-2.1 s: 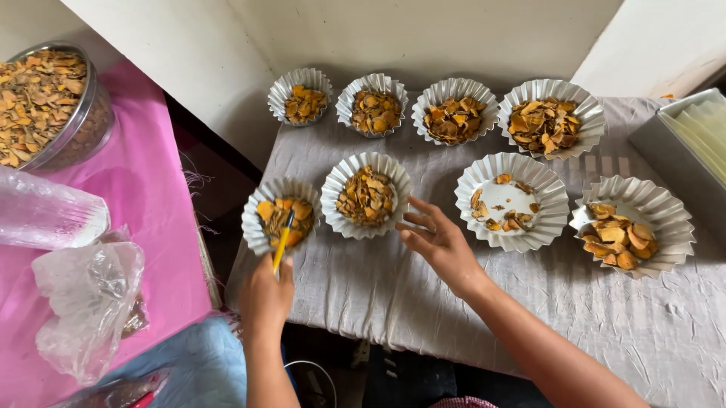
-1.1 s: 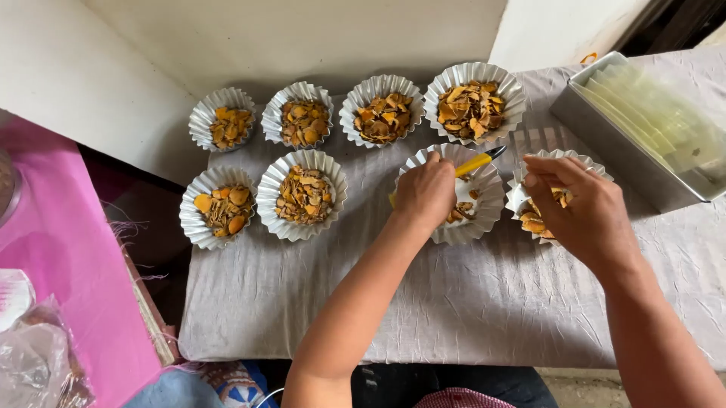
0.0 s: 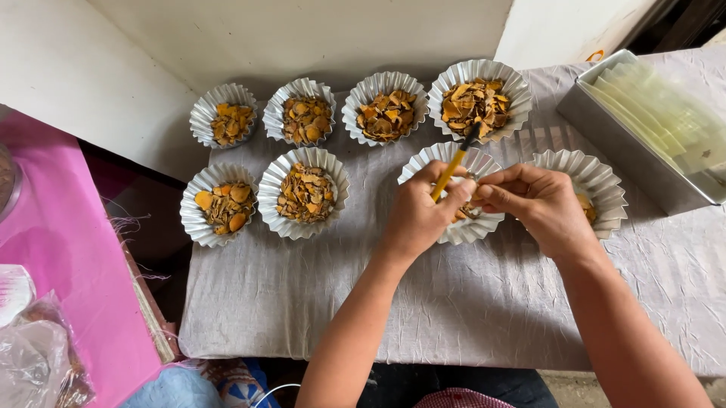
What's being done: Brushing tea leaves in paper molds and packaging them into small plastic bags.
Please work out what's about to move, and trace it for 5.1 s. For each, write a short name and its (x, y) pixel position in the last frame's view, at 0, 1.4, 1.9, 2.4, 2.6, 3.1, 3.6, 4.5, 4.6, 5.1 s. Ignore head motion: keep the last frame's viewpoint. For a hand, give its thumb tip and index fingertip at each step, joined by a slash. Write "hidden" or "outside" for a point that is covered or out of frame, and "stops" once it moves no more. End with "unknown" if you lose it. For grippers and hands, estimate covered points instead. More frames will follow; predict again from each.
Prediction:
yellow-handled brush: (447, 176) (383, 195) (387, 199) (390, 196) (381, 193) (369, 196) (393, 205) (386, 202) (383, 201) (392, 204)
left hand: (463, 187)/(463, 185) (405, 181)/(403, 173) (411, 187)/(413, 179) (412, 189)/(417, 183) (399, 184)/(402, 177) (387, 182)/(386, 172) (419, 192)/(420, 188) (402, 187)/(401, 177) (402, 187)/(400, 177) (412, 195)/(414, 190)
right hand: (480, 194)/(482, 184) (465, 217)/(460, 206) (465, 186)/(462, 176) (524, 179)/(520, 165) (556, 190)/(555, 174) (435, 215)/(430, 207) (473, 181)/(469, 178) (444, 214)/(445, 206) (444, 212)/(447, 210) (468, 184)/(466, 173)

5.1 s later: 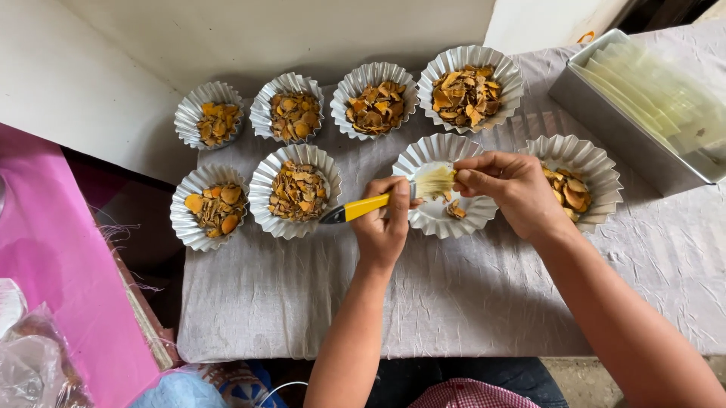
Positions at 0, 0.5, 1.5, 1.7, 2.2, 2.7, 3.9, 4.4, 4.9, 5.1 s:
yellow-handled brush: (386, 199) (366, 197) (391, 197) (396, 201) (385, 194) (380, 185) (389, 202) (382, 194) (381, 186) (380, 186)
left hand: (405, 189)/(407, 184) (387, 186)/(387, 177) (408, 187)/(412, 183) (410, 187)/(414, 182) (403, 183)/(404, 176) (396, 170)/(397, 169) (402, 185)/(402, 174) (399, 180)/(398, 173) (398, 173)/(396, 168) (396, 171)/(393, 169)
right hand: (462, 175)/(460, 165) (558, 185)/(552, 173) (461, 189)/(457, 175) (471, 192)/(468, 174) (549, 182)/(542, 158) (463, 200)/(456, 193) (460, 169)/(455, 161) (529, 187)/(535, 165) (462, 199)/(459, 197) (440, 187)/(439, 183)

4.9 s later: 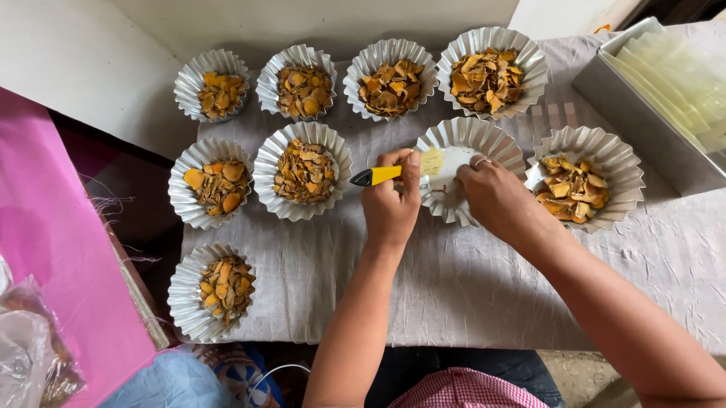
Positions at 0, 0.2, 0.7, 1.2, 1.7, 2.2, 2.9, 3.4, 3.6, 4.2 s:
right hand: (473, 189)/(470, 186) (453, 175)/(452, 171) (435, 197)/(436, 190) (468, 171)/(468, 161) (593, 172)/(589, 170) (468, 195)/(466, 188) (449, 183)/(448, 179) (442, 182)/(445, 178) (461, 168)/(462, 164) (576, 188)/(577, 179)

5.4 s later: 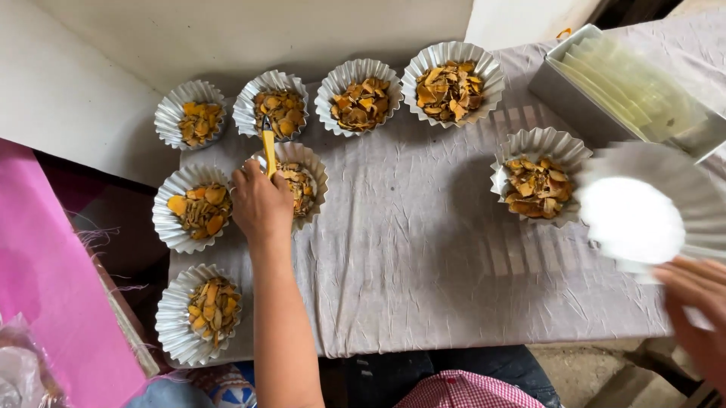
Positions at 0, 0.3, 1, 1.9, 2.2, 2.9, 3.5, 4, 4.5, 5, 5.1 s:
large fluted mold of tea: (542, 176) (542, 176) (500, 183) (385, 184) stops
small clear plastic bag: hidden hidden hidden hidden (593, 148) (523, 241) (511, 237) (495, 238) (486, 241) (473, 227) (479, 212)
left hand: (278, 177)/(262, 170) (283, 173)/(267, 167) (482, 230)/(484, 222) (390, 233)/(383, 216) (433, 233)/(415, 206) (482, 221)/(492, 199) (485, 259)/(508, 252) (494, 252)/(488, 224) (477, 258)/(488, 228) (460, 238)/(457, 257) (453, 237)/(471, 230)

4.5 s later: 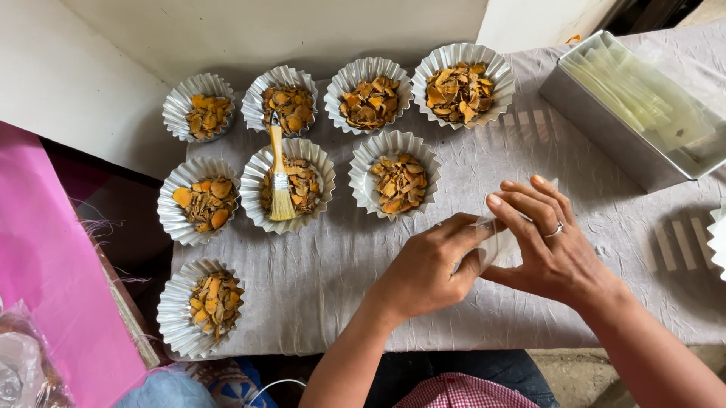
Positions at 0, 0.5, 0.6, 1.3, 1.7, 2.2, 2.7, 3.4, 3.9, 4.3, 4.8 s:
large fluted mold of tea: (394, 175) (394, 175) (394, 175) (413, 175) stops
small clear plastic bag: (495, 240) (482, 226) (489, 211) (479, 169) (477, 174) (476, 174) (478, 168) (465, 179) stops
pinch of dried orange tea slices: hidden hidden hidden hidden hidden hidden (420, 167) (434, 175) (434, 171) (445, 179) (467, 187)
left hand: (486, 257)/(498, 228) (470, 236)/(465, 255) (463, 235)/(480, 229) (418, 209)/(417, 169) (424, 204)/(422, 156) (416, 188)/(422, 175) (410, 166)/(412, 157) (426, 170)/(428, 160) (422, 166)/(423, 156) (432, 171)/(433, 162) (431, 166)/(430, 150)
right hand: (476, 252)/(494, 201) (463, 260)/(476, 193) (472, 249)/(490, 179) (468, 206)/(474, 134) (466, 208)/(468, 139) (460, 213)/(463, 144) (460, 202)/(472, 134) (449, 211)/(454, 141) (452, 219)/(453, 145) (447, 211)/(454, 141) (444, 213)/(457, 140)

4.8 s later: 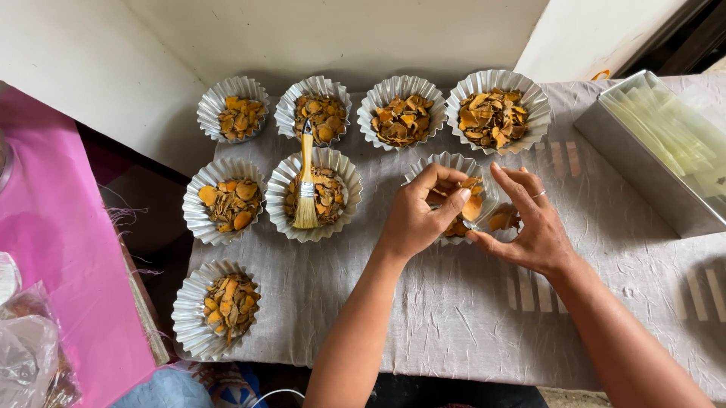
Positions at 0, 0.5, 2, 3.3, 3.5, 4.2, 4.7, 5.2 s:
small clear plastic bag: (495, 209) (495, 207) (502, 180) (533, 189) (529, 192) (519, 198) (513, 197) (508, 200)
pinch of dried orange tea slices: (499, 216) (503, 217) (491, 189) (552, 187) (543, 190) (535, 198) (529, 197) (528, 202)
pinch of dried orange tea slices: hidden hidden hidden hidden hidden hidden (451, 192) (473, 202)
left hand: (467, 193)/(468, 176) (470, 195)/(478, 181) (468, 199)/(474, 186) (451, 204)/(456, 180) (462, 231)/(469, 188) (462, 224)/(454, 205) (455, 197)/(455, 188) (470, 208)/(477, 196)
right hand: (471, 240)/(494, 169) (473, 234)/(501, 166) (544, 189)/(550, 191) (515, 213)/(553, 157) (511, 218)/(543, 159) (502, 225)/(528, 164) (500, 223)/(522, 167) (498, 224)/(514, 173)

